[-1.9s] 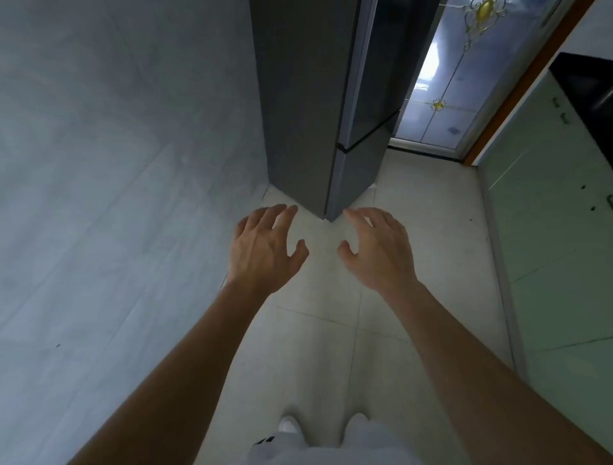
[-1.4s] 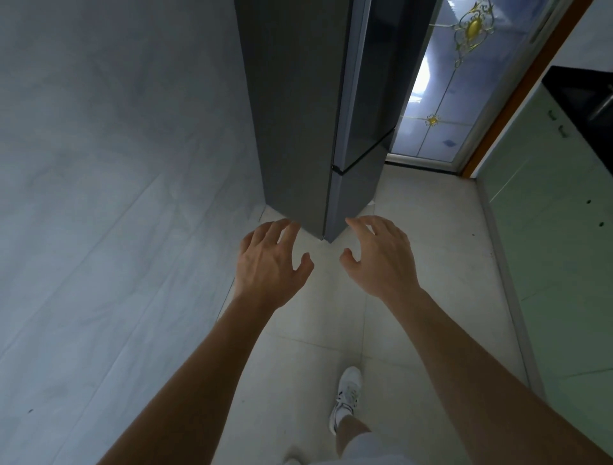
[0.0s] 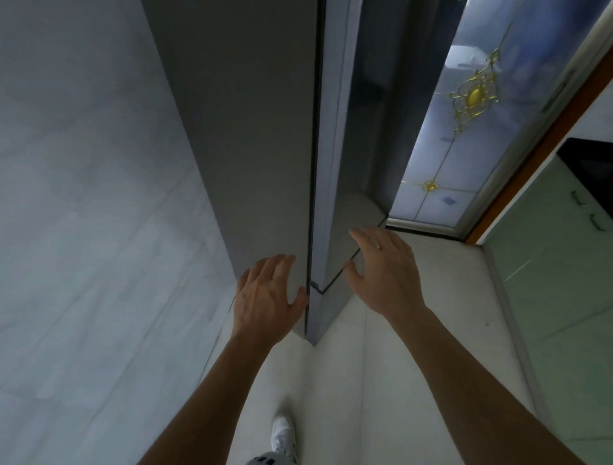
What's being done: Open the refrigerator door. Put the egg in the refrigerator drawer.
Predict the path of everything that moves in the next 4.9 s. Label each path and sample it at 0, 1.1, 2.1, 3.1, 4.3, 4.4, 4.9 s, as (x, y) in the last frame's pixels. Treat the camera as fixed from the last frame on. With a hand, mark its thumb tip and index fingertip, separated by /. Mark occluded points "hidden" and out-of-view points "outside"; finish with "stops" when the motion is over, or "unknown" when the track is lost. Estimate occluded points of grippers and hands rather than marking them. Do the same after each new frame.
grey refrigerator door: (374, 125) outside (477, 42) (563, 54) (552, 39) stops
left hand: (303, 287)/(290, 259) (334, 156)/(328, 111) (382, 168)/(403, 134) (485, 140)/(511, 106) (571, 155)/(583, 137) (590, 179)/(608, 159) outside
right hand: (353, 262)/(358, 235) (329, 53)/(321, 35) (496, 98)/(491, 67) (536, 160)/(557, 128) (605, 170)/outside outside outside

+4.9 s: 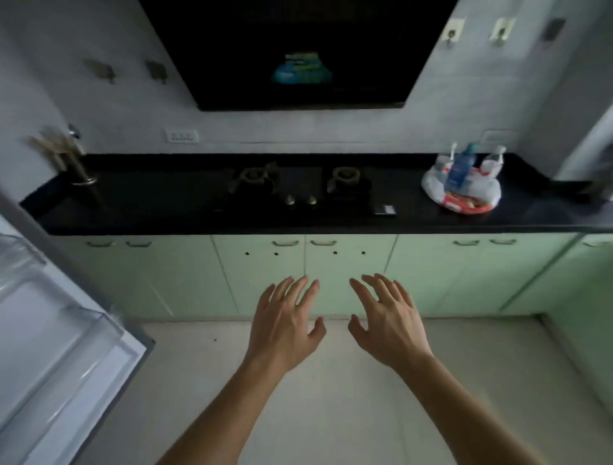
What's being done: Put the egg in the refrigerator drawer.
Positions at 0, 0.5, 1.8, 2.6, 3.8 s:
left hand: (320, 319)/(314, 284) (378, 353)/(379, 319) (539, 258)/(529, 238) (499, 189)/(491, 182) (468, 195)/(463, 189)
right hand: (354, 320)/(357, 284) (427, 373)/(447, 340) (576, 275)/(581, 255) (533, 192)/(537, 183) (488, 191)/(484, 191)

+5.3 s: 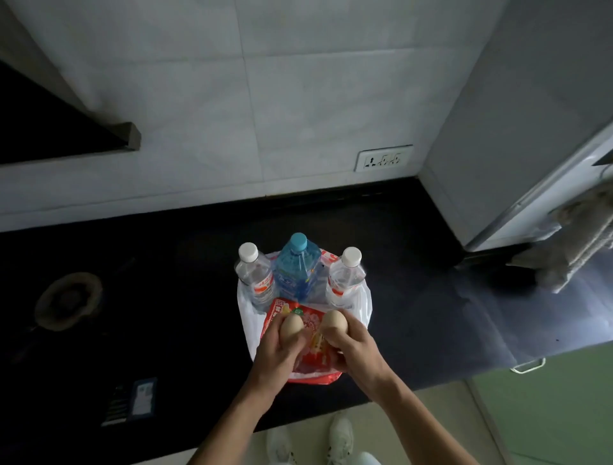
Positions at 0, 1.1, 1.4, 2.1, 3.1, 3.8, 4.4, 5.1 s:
light brown egg: (292, 326) outside outside hidden hidden hidden hidden hidden
light brown egg: (333, 323) outside outside hidden hidden hidden hidden hidden
left hand: (313, 330)/(306, 324) outside outside unknown
right hand: (321, 332)/(318, 324) outside outside unknown

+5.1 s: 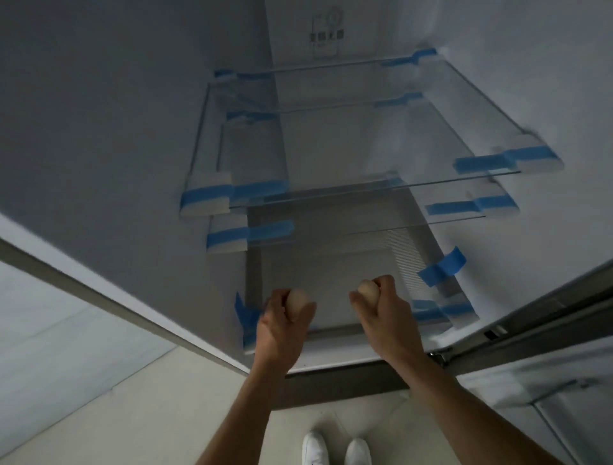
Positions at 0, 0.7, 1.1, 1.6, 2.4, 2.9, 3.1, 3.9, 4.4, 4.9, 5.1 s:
light brown egg: (296, 303) (306, 273) (307, 272) (318, 276) stops
light brown egg: (369, 293) (350, 268) (349, 268) (350, 269) (380, 283) stops
clear plastic refrigerator drawer: (335, 302) (335, 302) (335, 302) (335, 302) (335, 302) (335, 302) (335, 302) (349, 313) (362, 371) (365, 382) (364, 379)
left hand: (313, 303)/(297, 296) (319, 277)/(301, 277) (324, 278)/(301, 278) (325, 285)/(295, 271) (318, 338)/(291, 311) (323, 384)/(315, 335) (317, 381)/(311, 329) (318, 366)/(313, 331) (319, 369)/(313, 331) (321, 367)/(314, 332) (323, 348)/(315, 323)
right hand: (349, 295)/(365, 290) (336, 271)/(357, 259) (335, 275)/(356, 261) (334, 279)/(356, 261) (362, 308)/(389, 286) (378, 375)/(380, 372) (385, 361)/(369, 362) (389, 355)/(367, 353) (415, 426)/(383, 416) (418, 443)/(391, 436) (438, 461)/outside

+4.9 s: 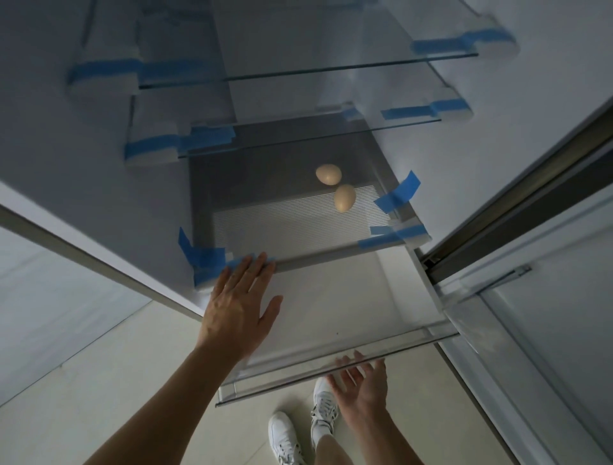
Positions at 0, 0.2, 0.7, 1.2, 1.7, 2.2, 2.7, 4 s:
light brown egg: (329, 175) (329, 175) (329, 175) (328, 135) (332, 158) (354, 210) (374, 293) (324, 306)
light brown egg: (345, 197) (345, 197) (345, 197) (304, 183) (293, 217) (277, 245) (285, 321) (287, 310)
left hand: (279, 294)/(270, 263) (281, 275)/(271, 254) (349, 209)/(338, 182) (313, 205)/(306, 181) (306, 224)/(297, 203) (301, 249)/(284, 230) (312, 310)/(289, 297) (302, 317)/(286, 307)
right hand: (376, 357)/(351, 355) (394, 367)/(383, 375) (357, 181)/(366, 164) (331, 146)/(328, 144) (324, 166)/(330, 147) (334, 213)/(345, 206) (343, 298)/(354, 284) (314, 318)/(318, 304)

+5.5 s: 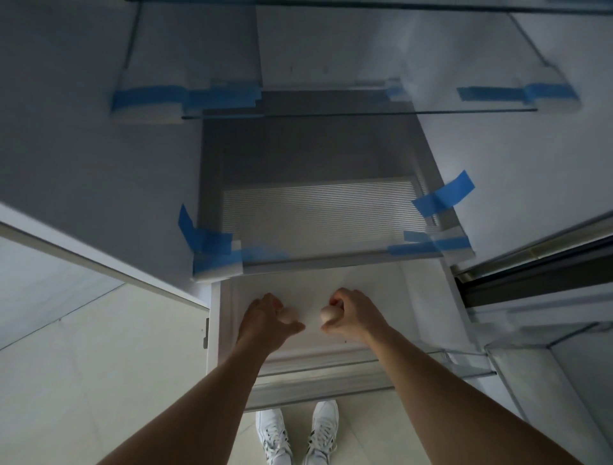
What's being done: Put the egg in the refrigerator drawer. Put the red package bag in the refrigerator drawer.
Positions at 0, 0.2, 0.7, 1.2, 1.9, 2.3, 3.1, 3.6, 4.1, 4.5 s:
light brown egg: (331, 314) (331, 314) (339, 328) (339, 328) hidden hidden hidden hidden hidden hidden
light brown egg: (288, 315) (291, 315) (308, 333) (308, 333) hidden hidden hidden hidden hidden hidden
left hand: (306, 328)/(282, 310) (308, 327)/(281, 293) (327, 360)/(305, 305) (348, 389)/(313, 292) outside unknown
right hand: (321, 329)/(331, 305) (322, 326)/(332, 297) (355, 336)/(361, 295) (402, 388)/(403, 312) outside unknown

